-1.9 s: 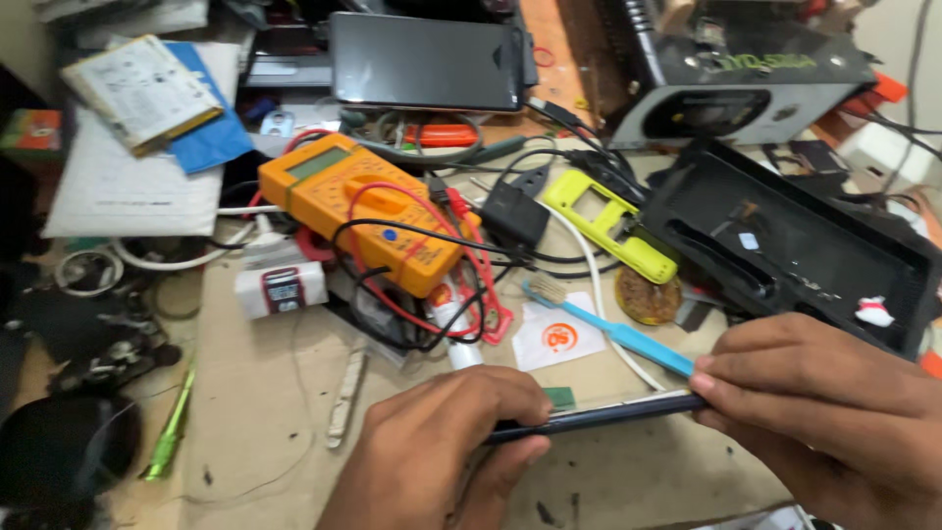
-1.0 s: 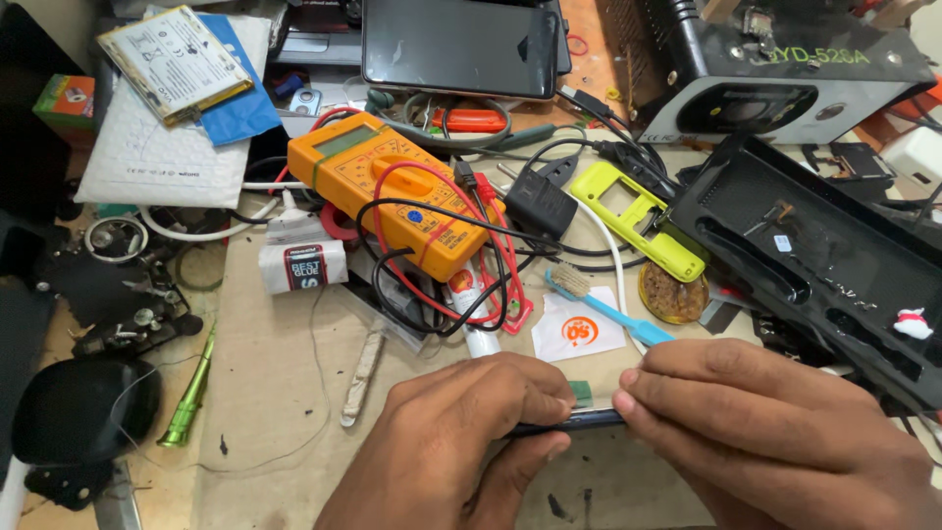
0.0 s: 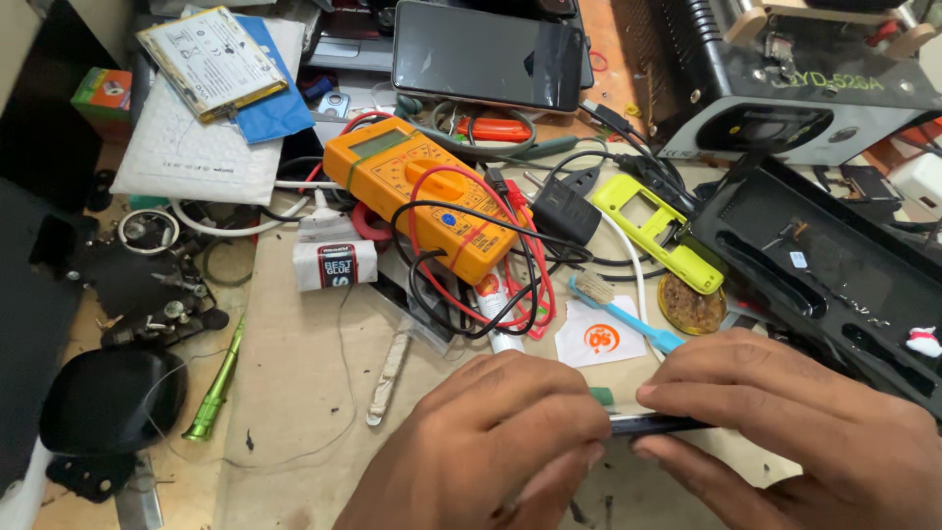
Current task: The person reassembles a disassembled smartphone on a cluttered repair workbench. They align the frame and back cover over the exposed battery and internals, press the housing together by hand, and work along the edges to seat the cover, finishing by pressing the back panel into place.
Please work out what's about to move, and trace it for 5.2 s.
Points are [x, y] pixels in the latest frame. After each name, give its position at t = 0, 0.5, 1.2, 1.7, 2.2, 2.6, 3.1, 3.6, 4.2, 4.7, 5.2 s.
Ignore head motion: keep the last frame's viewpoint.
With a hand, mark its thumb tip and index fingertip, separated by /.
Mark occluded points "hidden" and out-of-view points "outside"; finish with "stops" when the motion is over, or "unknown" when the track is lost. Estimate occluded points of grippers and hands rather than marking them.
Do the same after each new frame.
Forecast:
dark smartphone without back cover: [630, 424] [614, 420] [585, 415] [625, 417] [646, 439] [631, 446] [624, 441] [617, 443] [605, 435] [598, 408] [596, 353]
left hand: [587, 463]/[585, 430] [553, 474]/[573, 433] [581, 440]/[560, 406] [589, 451]/[587, 407] [610, 434]/[630, 388] [606, 442]/[621, 399] [619, 430]/[656, 352] [628, 427]/[633, 378] [610, 418]/[618, 369] [624, 384]/[651, 279] [681, 456]/[609, 364]
right hand: [645, 442]/[649, 385] [641, 438]/[650, 394] [651, 441]/[623, 412] [644, 457]/[612, 381] [692, 398]/[550, 347] [659, 400]/[536, 349] [682, 387]/[534, 348] [671, 395]/[523, 337] [663, 385]/[516, 357] [637, 356]/[524, 355] [665, 331]/[538, 310]

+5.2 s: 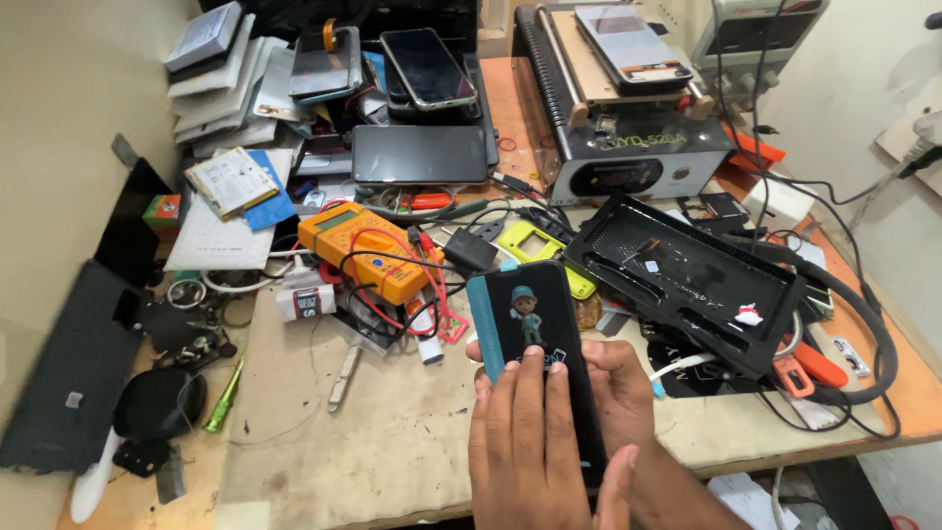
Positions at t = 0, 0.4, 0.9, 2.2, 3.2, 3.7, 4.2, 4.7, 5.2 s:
dark smartphone without back cover: [542, 368] [536, 392] [503, 397] [495, 401] [495, 405] [495, 403] [499, 402] [525, 350] [624, 321]
left hand: [629, 455]/[550, 375] [573, 477]/[516, 399] [494, 425]/[480, 388] [482, 420]/[484, 409] [478, 415]/[486, 412] [479, 414]/[487, 407] [482, 410]/[492, 407] [541, 357]/[537, 364] [675, 389]/[611, 320]
right hand: [593, 342]/[493, 338] [554, 403]/[527, 348] [481, 453]/[535, 377] [484, 468]/[498, 361] [491, 458]/[496, 366] [492, 459]/[497, 364] [495, 457]/[500, 363] [551, 396]/[552, 326] [696, 302]/[597, 297]

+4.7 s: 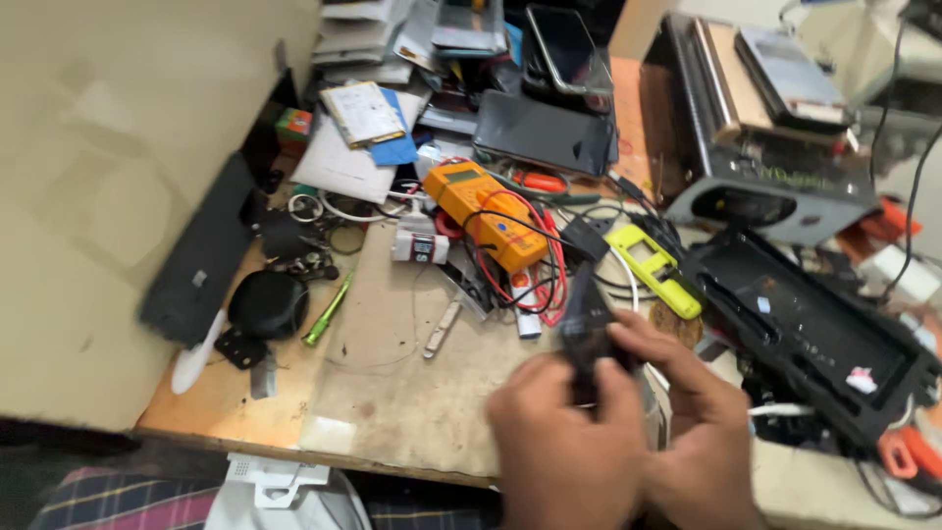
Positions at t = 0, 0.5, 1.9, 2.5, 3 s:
dark smartphone without back cover: [592, 350] [703, 349] [616, 500] [617, 498] [605, 447]
left hand: [613, 362]/[603, 367] [753, 428]/[697, 345] [587, 477]/[595, 440] [583, 474]/[596, 441] [579, 439]/[589, 412]
right hand: [607, 402]/[621, 334] [781, 350]/[672, 318] [641, 459]/[613, 414] [647, 462]/[612, 420] [647, 511]/[606, 388]

